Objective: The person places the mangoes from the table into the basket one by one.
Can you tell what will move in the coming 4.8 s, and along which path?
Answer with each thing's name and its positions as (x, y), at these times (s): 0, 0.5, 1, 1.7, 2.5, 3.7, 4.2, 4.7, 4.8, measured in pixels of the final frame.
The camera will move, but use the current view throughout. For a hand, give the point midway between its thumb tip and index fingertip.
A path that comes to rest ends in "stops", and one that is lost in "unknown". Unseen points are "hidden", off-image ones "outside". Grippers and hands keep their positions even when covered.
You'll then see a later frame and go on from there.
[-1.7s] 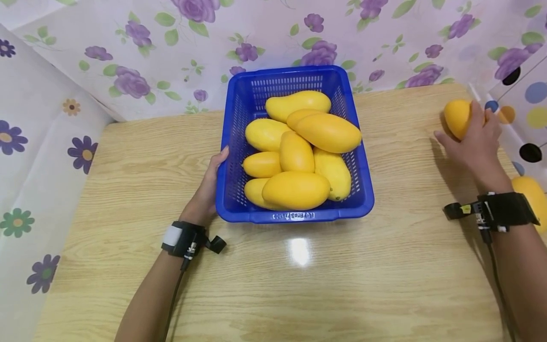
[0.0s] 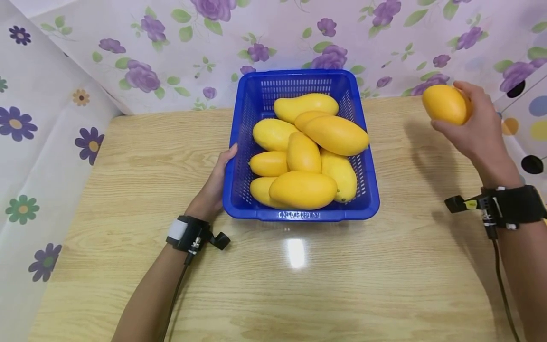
small orange-yellow mango: (446, 105) (439, 96) (423, 85) (381, 83) (350, 85) (331, 94) stops
right hand: (437, 103) (430, 95) (412, 84) (371, 83) (342, 85) (328, 93) stops

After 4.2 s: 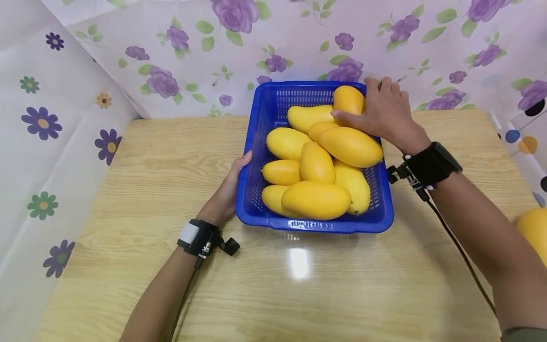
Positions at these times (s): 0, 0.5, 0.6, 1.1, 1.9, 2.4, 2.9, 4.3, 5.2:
right hand: (346, 99) (347, 102) (347, 101) (350, 102) (357, 99) unknown

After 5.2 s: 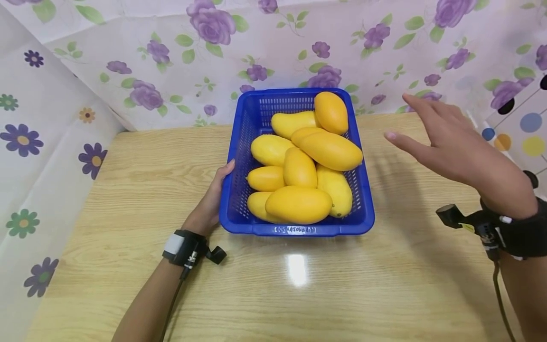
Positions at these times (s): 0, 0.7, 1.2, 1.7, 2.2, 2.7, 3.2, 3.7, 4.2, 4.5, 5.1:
right hand: (393, 115) (418, 129) (431, 142) (454, 157) (483, 171) (484, 177) (483, 184) (493, 196) (496, 203) (506, 207) (508, 213)

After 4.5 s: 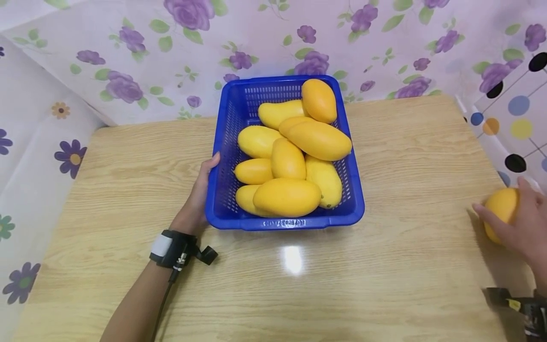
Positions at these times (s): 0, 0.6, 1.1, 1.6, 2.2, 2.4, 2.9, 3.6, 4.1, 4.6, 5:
large yellow mango: (504, 215) (501, 212) (505, 196) (520, 173) (490, 147) (481, 141) (457, 128) (401, 116) (374, 116) (337, 113) (314, 111)
right hand: (493, 193) (495, 198) (496, 185) (498, 160) (470, 141) (464, 134) (445, 120) (403, 112) (378, 113) (347, 111) (322, 108)

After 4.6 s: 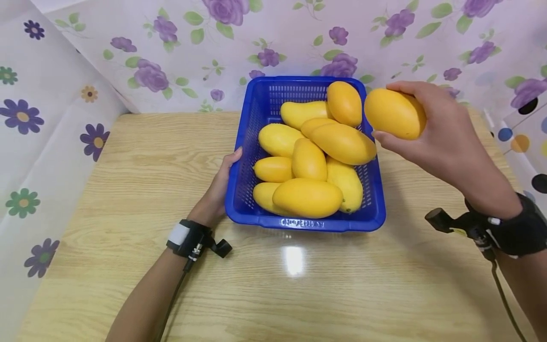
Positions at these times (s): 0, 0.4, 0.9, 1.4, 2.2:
large yellow mango: (395, 113) (368, 109) (335, 102) (310, 101) (287, 104)
right hand: (378, 115) (353, 111) (321, 105) (298, 104) (278, 106)

